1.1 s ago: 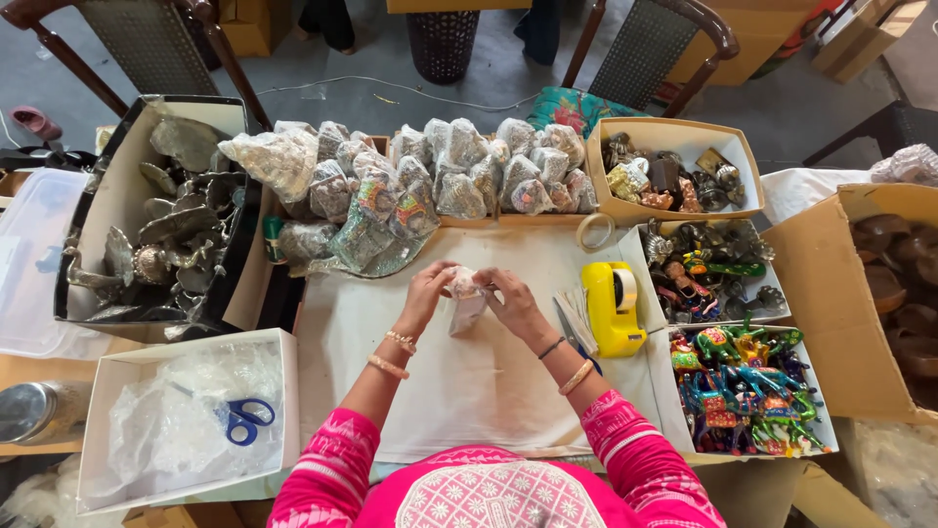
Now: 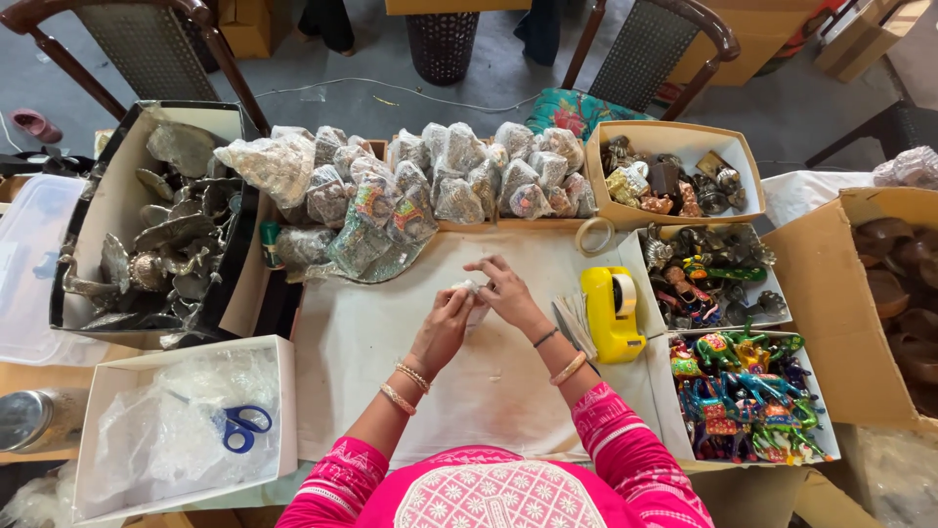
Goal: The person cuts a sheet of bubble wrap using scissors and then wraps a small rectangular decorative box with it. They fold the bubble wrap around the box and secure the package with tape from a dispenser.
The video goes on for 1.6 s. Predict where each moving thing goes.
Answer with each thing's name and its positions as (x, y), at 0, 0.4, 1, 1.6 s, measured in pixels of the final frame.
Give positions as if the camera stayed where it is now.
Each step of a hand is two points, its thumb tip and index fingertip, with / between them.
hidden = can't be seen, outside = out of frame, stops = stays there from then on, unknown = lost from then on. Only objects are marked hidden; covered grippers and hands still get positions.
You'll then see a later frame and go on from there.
right hand: (482, 288)/(468, 269) (474, 289)/(469, 285) (484, 313)/(471, 300) (521, 321)/(526, 312)

